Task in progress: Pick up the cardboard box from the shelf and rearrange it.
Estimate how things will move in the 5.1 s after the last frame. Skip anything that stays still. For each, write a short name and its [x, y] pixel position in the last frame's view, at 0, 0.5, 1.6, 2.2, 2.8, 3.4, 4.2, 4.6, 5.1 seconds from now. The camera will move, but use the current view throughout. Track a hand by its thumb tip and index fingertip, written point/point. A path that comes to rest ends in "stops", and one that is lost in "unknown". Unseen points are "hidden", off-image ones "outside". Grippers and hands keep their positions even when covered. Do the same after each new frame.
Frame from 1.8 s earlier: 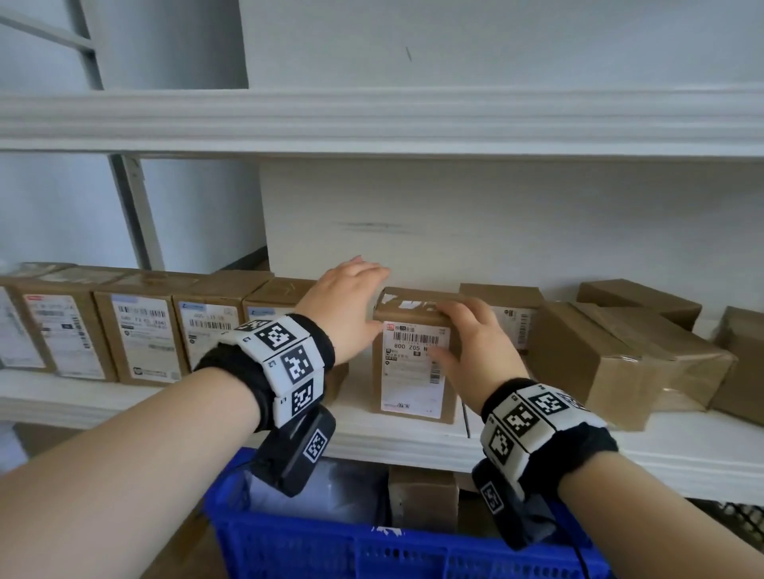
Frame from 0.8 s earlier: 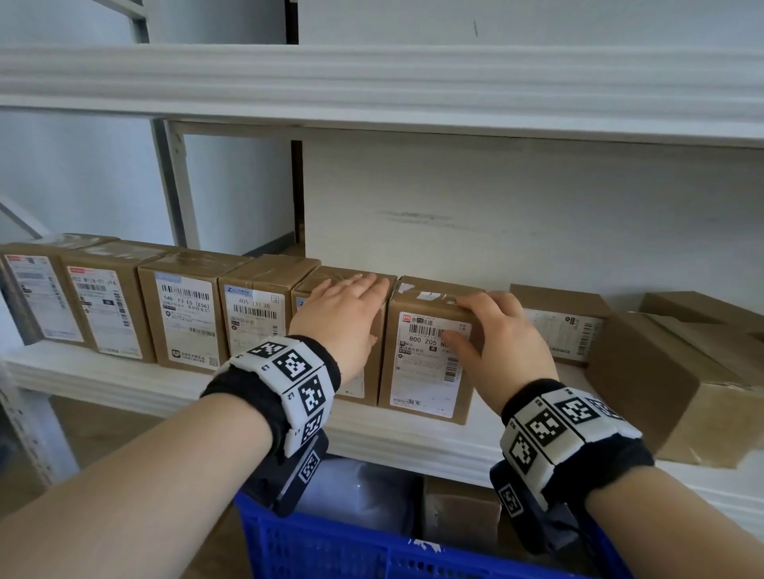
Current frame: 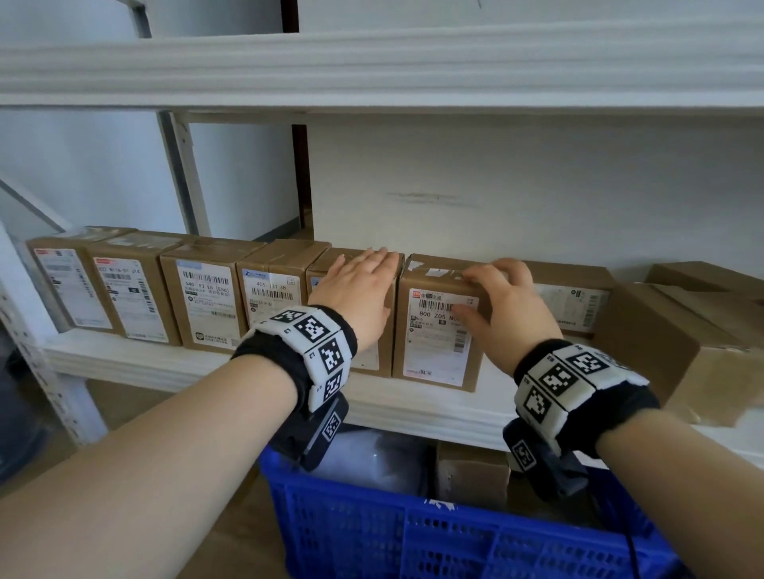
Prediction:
cardboard box with red-logo label and torn stickers: [441, 322] [442, 325] [467, 318] stops
narrow cardboard box with blue-logo label: [571, 298] [571, 298] [571, 298] [565, 297] [563, 292] [573, 326] [534, 334] [528, 334] [524, 330]
left hand: [391, 298]/[398, 239] [389, 305]/[397, 247] [602, 326]/[613, 276] [554, 304]/[536, 297] [547, 295]/[522, 268] [562, 364]/[550, 353] [462, 308]/[473, 259] [446, 302]/[471, 258] [444, 304]/[468, 259]
right hand: [456, 305]/[463, 270] [459, 317]/[461, 268] [663, 387]/[652, 372] [619, 302]/[620, 298] [613, 290]/[617, 281] [631, 292]/[600, 252] [542, 301]/[531, 277] [533, 300]/[523, 277] [533, 300]/[524, 274]

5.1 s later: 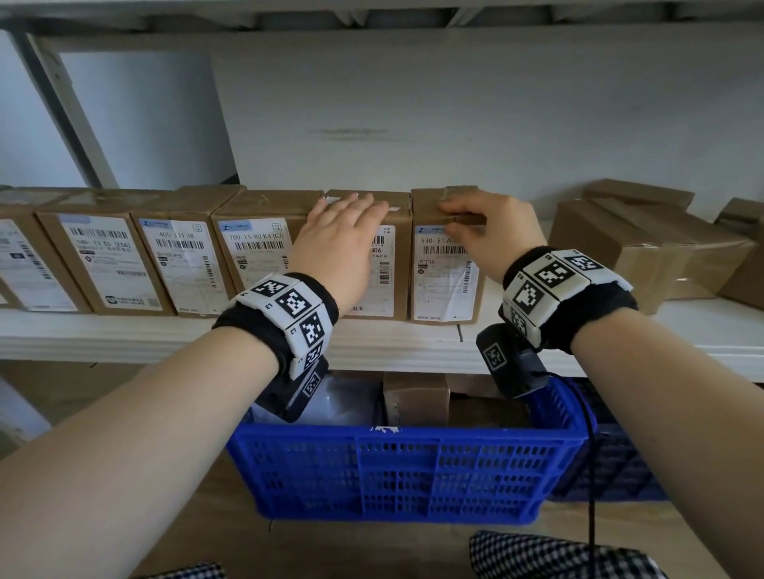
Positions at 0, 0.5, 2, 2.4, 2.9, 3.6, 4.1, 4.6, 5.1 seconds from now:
narrow cardboard box with blue-logo label: [445, 257] [445, 256] [462, 248] stops
taped cardboard box with blue-logo label: [609, 245] [609, 245] [609, 245] [609, 245] [609, 245] [618, 254] [617, 283] [580, 263] [611, 281]
left hand: [362, 236]/[382, 187] [358, 238]/[383, 186] [557, 235]/[566, 145] [636, 289]/[648, 195] [632, 307]/[637, 251] [630, 271]/[603, 221] [630, 284]/[597, 228] [591, 273]/[563, 224] [662, 291]/[578, 241]
right hand: [448, 224]/[440, 199] [445, 222]/[439, 200] [696, 211]/[674, 179] outside outside/[733, 279] [666, 268]/[676, 226] [690, 293]/[687, 234] [648, 288]/[631, 245] [693, 299]/[651, 260]

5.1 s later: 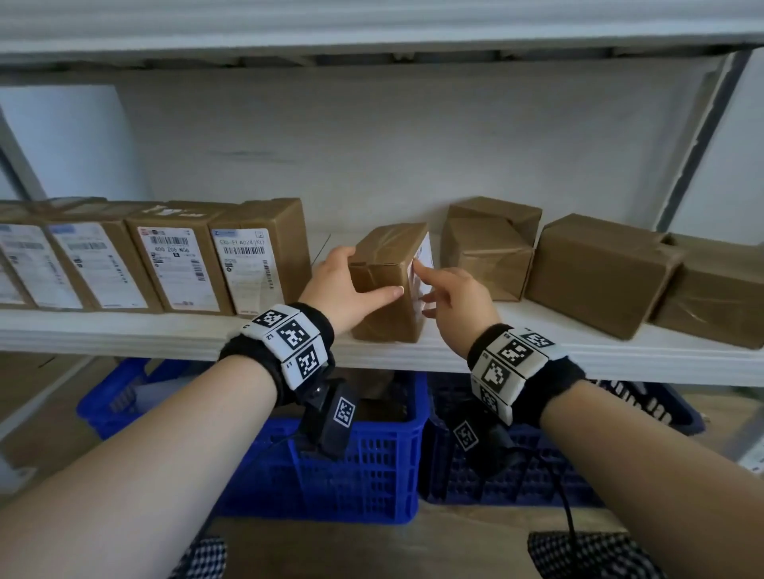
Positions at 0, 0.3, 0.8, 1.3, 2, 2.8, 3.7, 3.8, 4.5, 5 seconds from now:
taped cardboard box with blue-logo label: [392, 282] [389, 300] [368, 264] [357, 264] [325, 259] [315, 261] [312, 255] [330, 253] stops
crumpled cardboard box with blue-logo label: [488, 257] [488, 257] [488, 257] [488, 257] [488, 257] [488, 257] [488, 257] [488, 257] [462, 282] [449, 266]
left hand: [399, 287]/[353, 245] [400, 290]/[345, 246] [372, 292]/[364, 214] [278, 253]/[267, 201] [249, 247]/[266, 195] [252, 249]/[265, 200] [264, 237]/[265, 186] [277, 227]/[277, 179] [442, 274]/[426, 230] [463, 293]/[400, 219]
right hand: [439, 296]/[411, 262] [438, 303]/[412, 266] [389, 306]/[385, 207] [362, 271]/[411, 210] [319, 242]/[329, 210] [310, 242]/[323, 214] [322, 218]/[325, 193] [349, 214]/[354, 189] [455, 263]/[459, 251] [511, 225]/[506, 208]

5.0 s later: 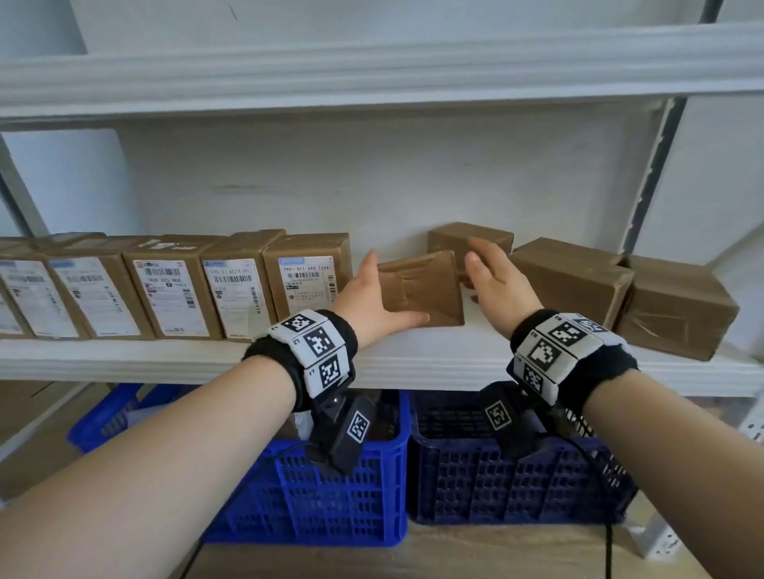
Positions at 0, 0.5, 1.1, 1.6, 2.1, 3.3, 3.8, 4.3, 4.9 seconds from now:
crumpled cardboard box with blue-logo label: [419, 290] [425, 308] [424, 305] [399, 294] [391, 290] [386, 285] [392, 278] stops
long cardboard box with white label: [573, 286] [573, 286] [573, 286] [573, 286] [573, 286] [573, 286] [573, 286] [573, 286] [560, 297]
left hand: [427, 315]/[371, 249] [407, 332]/[367, 263] [388, 299]/[388, 256] [325, 260]/[331, 222] [318, 269]/[330, 231] [316, 265]/[324, 225] [350, 266]/[361, 225] [481, 282]/[494, 248] [534, 292]/[512, 250]
right hand: [467, 253]/[465, 238] [462, 265]/[439, 237] [428, 290]/[435, 253] [403, 269]/[411, 248] [395, 267]/[405, 245] [402, 276]/[419, 224] [421, 270]/[438, 227] [548, 289]/[560, 264] [578, 300]/[624, 262]

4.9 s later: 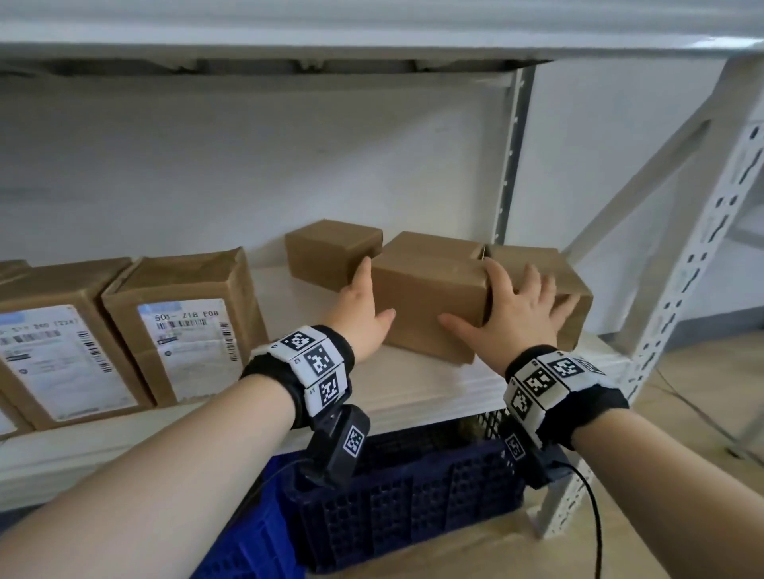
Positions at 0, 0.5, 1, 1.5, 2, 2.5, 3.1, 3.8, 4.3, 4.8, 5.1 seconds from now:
small cardboard box with red-logo label: [332, 253] [332, 253] [332, 253] [306, 249] [298, 257] [286, 303] [296, 333] [307, 356] [310, 347] [316, 337] [307, 330]
long cardboard box with white label: [429, 304] [429, 303] [440, 292] stops
left hand: [392, 308]/[365, 257] [388, 313]/[366, 264] [296, 275]/[310, 230] [244, 290]/[233, 240] [244, 288]/[233, 236] [245, 304]/[232, 250] [229, 326]/[230, 253] [257, 321]/[261, 243] [272, 346]/[265, 275] [219, 296]/[228, 240] [195, 314]/[202, 251]
right hand: [439, 313]/[484, 261] [444, 311]/[479, 258] [352, 273]/[341, 249] [299, 262]/[310, 237] [301, 277]/[312, 239] [283, 294]/[292, 300] [254, 347]/[292, 300] [355, 434]/[303, 340] [292, 309]/[338, 258] [301, 322]/[341, 265] [319, 308]/[332, 254]

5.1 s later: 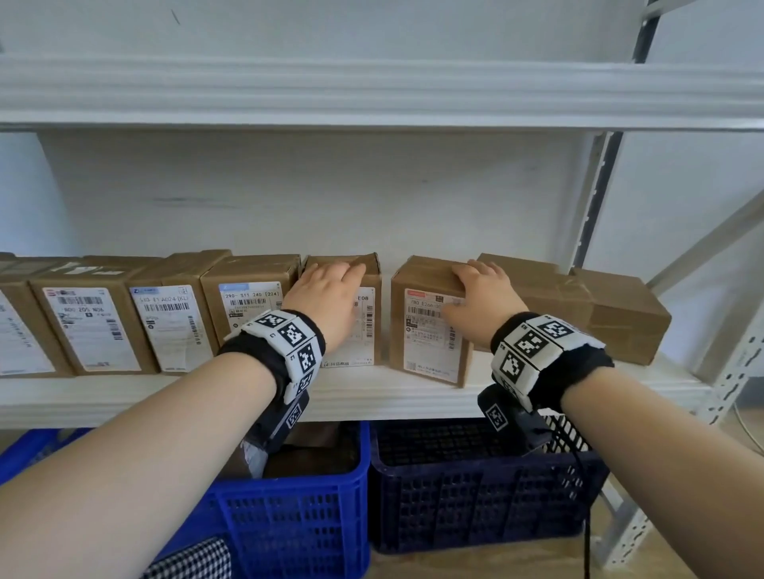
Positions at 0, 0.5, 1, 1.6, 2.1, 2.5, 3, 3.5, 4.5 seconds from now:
small cardboard box with red-logo label: [432, 320] [421, 310] [419, 311] [417, 310] [424, 304] stops
long cardboard box with white label: [549, 296] [549, 296] [549, 296] [549, 296] [549, 296] [549, 296] [549, 296] [535, 317] [548, 353]
left hand: [356, 298]/[363, 253] [345, 296]/[363, 261] [342, 299]/[361, 263] [342, 299]/[361, 264] [344, 292]/[366, 241] [463, 301]/[482, 263] [506, 347]/[489, 300] [514, 353]/[484, 297] [524, 351]/[484, 292]
right hand: [446, 303]/[454, 265] [435, 294]/[435, 259] [435, 294]/[431, 263] [424, 295]/[411, 265] [466, 277]/[462, 245] [522, 317]/[532, 299] [558, 323]/[577, 280] [596, 303]/[611, 311] [581, 318]/[599, 320]

